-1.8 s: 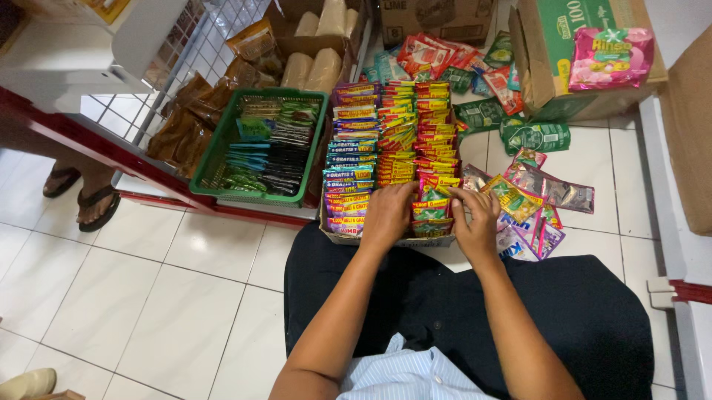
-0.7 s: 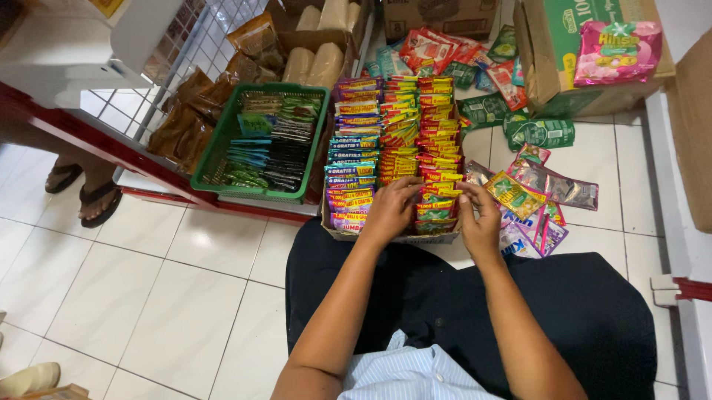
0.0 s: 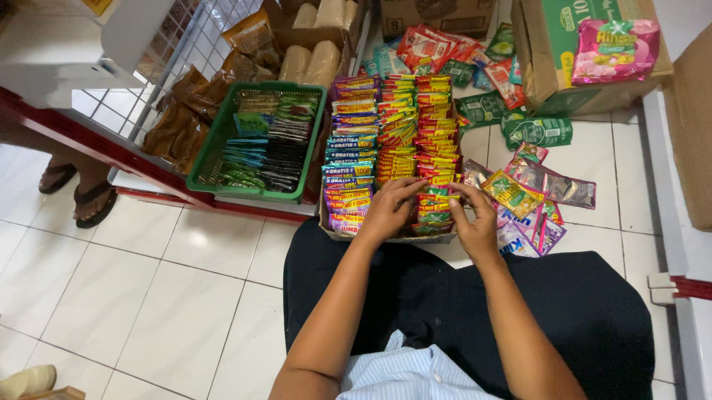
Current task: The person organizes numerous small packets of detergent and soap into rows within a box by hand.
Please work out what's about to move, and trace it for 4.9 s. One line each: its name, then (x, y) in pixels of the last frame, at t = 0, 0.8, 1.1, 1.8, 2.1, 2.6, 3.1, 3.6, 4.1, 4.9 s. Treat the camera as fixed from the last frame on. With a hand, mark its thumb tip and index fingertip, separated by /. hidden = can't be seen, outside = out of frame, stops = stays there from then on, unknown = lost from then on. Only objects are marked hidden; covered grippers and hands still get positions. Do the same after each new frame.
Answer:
pink and green Rinso sachet: (530, 154) (530, 154) (530, 154) (530, 154) (530, 154) (530, 154) (517, 163) (536, 160) (494, 222) (475, 213)
pink Molto sachet: (571, 190) (571, 190) (571, 190) (571, 190) (571, 190) (571, 190) (545, 177) (537, 169) (496, 227) (524, 210)
pink Molto sachet: (528, 176) (528, 176) (528, 176) (528, 176) (528, 176) hidden hidden hidden (499, 233) (534, 243)
left hand: (409, 201)/(426, 179) (413, 201)/(417, 169) (495, 263)/(512, 238) (521, 256)/(508, 232) (515, 251)/(505, 228) (512, 242)/(512, 220) (502, 245)/(510, 229) (496, 254)/(500, 237) (481, 232)/(494, 220) (483, 243)/(490, 229)
right hand: (452, 201)/(453, 186) (465, 196)/(473, 175) (541, 193)/(551, 180) (550, 218)/(562, 212) (546, 194)/(566, 182) (508, 172)/(546, 152) (520, 183)/(523, 173) (544, 178)/(546, 169) (491, 248)/(510, 223) (571, 237)/(569, 227)

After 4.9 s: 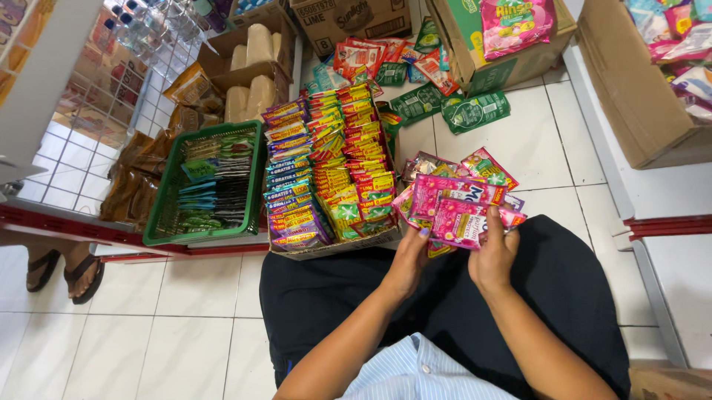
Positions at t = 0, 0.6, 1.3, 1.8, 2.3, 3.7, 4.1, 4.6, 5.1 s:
pink and green Rinso sachet: (412, 208) (387, 213) (420, 225) (428, 225) (427, 224) (385, 224) hidden hidden hidden
pink Molto sachet: (458, 193) (471, 177) (505, 192) stops
pink Molto sachet: (469, 223) (489, 208) (468, 221) stops
left hand: (425, 235)/(431, 219) (390, 224)/(396, 212) (413, 239)/(421, 223) (405, 232)/(412, 223) (401, 229)/(413, 225) (372, 245)/(362, 223) (386, 244)/(356, 213) (372, 247)/(347, 222) (383, 242)/(363, 245)
right hand: (495, 211)/(493, 201) (500, 195)/(503, 190) (438, 245)/(435, 230) (435, 241)/(434, 232) (442, 236)/(443, 231) (396, 223)/(395, 222) (345, 204)/(342, 194) (336, 212)/(335, 208) (331, 204)/(326, 201)

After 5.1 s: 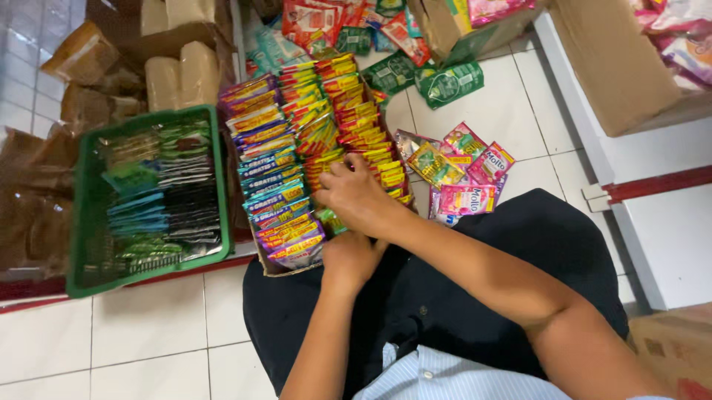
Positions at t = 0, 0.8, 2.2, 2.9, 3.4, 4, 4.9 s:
yellow Rinso sachet: (435, 166) (435, 166) (432, 173) (420, 194) stops
pink Molto sachet: (466, 200) (466, 200) (466, 200) (444, 212) (452, 218) (430, 244) (440, 228)
bunch of pink Molto sachets: (408, 148) (408, 148) (408, 148) (406, 149) (447, 145) (482, 283) (468, 165)
left hand: (391, 237)/(364, 241) (388, 233)/(366, 231) (445, 236)/(430, 207) (442, 235)/(427, 209) (446, 243)/(439, 216) (436, 249)/(439, 234) (446, 247)/(444, 232)
right hand: (332, 202)/(324, 199) (498, 163)/(500, 148) (451, 183)/(435, 172) (413, 165)/(409, 152) (454, 154)/(449, 144) (459, 253)/(442, 239) (469, 160)/(475, 147)

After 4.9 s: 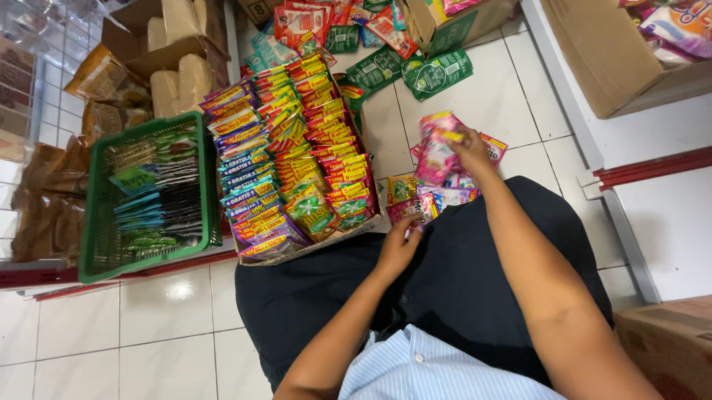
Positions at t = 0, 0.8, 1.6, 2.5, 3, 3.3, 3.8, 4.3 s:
pink Molto sachet: (491, 149) (478, 138) (420, 144) stops
pink Molto sachet: (412, 211) (397, 199) (397, 199) hidden hidden hidden hidden hidden
bunch of pink Molto sachets: (439, 148) (383, 136) stops
pink and green Rinso sachet: hidden hidden hidden (405, 202) (369, 224) (366, 219) (363, 220) (376, 222)
pink and green Rinso sachet: hidden hidden hidden hidden (442, 193) (456, 155) (401, 176) (410, 265)
left hand: (420, 230)/(420, 215) (444, 205)/(431, 184) (434, 210)/(424, 184) (388, 209)/(391, 196) (335, 220)/(346, 210) (339, 217)/(348, 204) (337, 217)/(346, 203) (354, 221)/(369, 215)
right hand: (451, 143)/(458, 129) (461, 156)/(465, 140) (459, 175)/(473, 161) (442, 165)/(445, 167) (434, 183)/(461, 163) (449, 156)/(461, 150) (408, 160)/(397, 142) (413, 267)/(388, 239)

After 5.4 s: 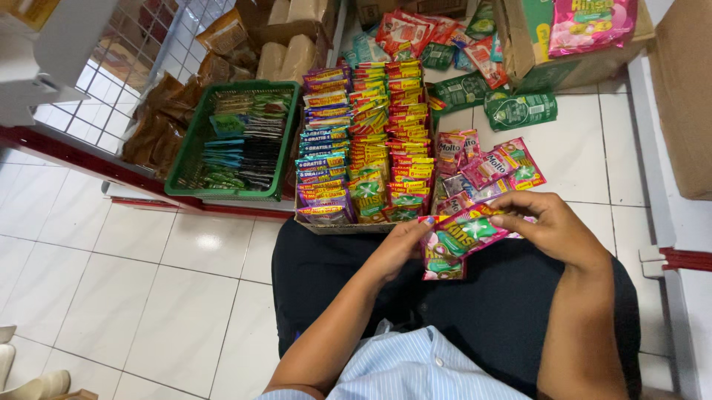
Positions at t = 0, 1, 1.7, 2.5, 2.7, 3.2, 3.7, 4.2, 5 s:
pink and green Rinso sachet: (442, 258) (406, 214) (398, 203) (407, 199) (411, 198) (405, 191) (402, 187) (408, 195) (411, 206)
pink and green Rinso sachet: (469, 230) (409, 212) (401, 202) (410, 198) (413, 197) (407, 190) (404, 186) (410, 194) (414, 203)
left hand: (427, 222)/(442, 229) (385, 207)/(395, 196) (390, 202)/(387, 191) (385, 182)/(395, 179) (392, 181)/(403, 181) (386, 193)/(369, 165) (411, 219)/(373, 183) (411, 215)/(384, 184) (388, 207)/(383, 204)
right hand: (497, 222)/(492, 212) (406, 240)/(413, 200) (408, 218)/(421, 192) (418, 220)/(429, 204) (420, 215)/(432, 200) (416, 211)/(430, 199) (418, 209)/(430, 205) (427, 207)/(436, 184) (422, 215)/(445, 183)

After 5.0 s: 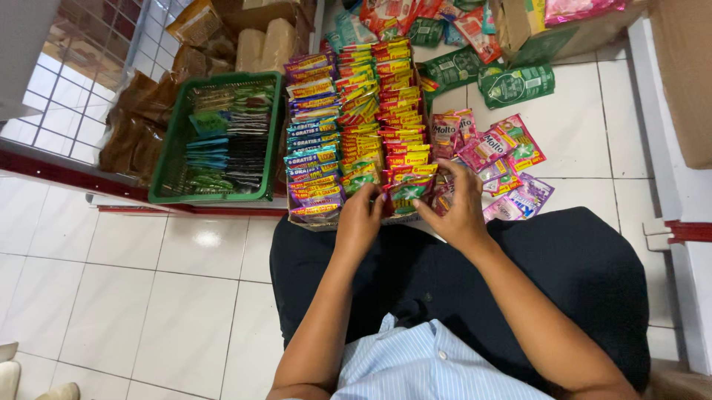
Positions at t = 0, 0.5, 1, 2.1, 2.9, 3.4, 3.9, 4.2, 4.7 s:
pink and green Rinso sachet: (504, 180) (504, 180) (504, 180) (501, 181) (514, 209) (448, 267) (447, 261) (452, 258) (454, 258)
light purple sachet: (503, 209) (503, 209) (503, 209) (503, 209) (496, 214) (493, 216) (502, 191) (543, 148) (522, 154)
left hand: (383, 196)/(378, 193) (383, 190)/(380, 189) (377, 186)/(380, 187) (477, 227)/(462, 206) (507, 223)/(481, 174) (439, 265)/(442, 259) (439, 260)/(439, 256) (443, 256)/(449, 247) (444, 258)/(449, 252)
right hand: (418, 202)/(441, 167) (426, 195)/(430, 176) (422, 204)/(414, 198) (502, 187)/(524, 175) (516, 188)/(514, 186) (514, 192)/(521, 184) (513, 175)/(522, 173) (553, 141)/(558, 141) (529, 150)/(534, 144)

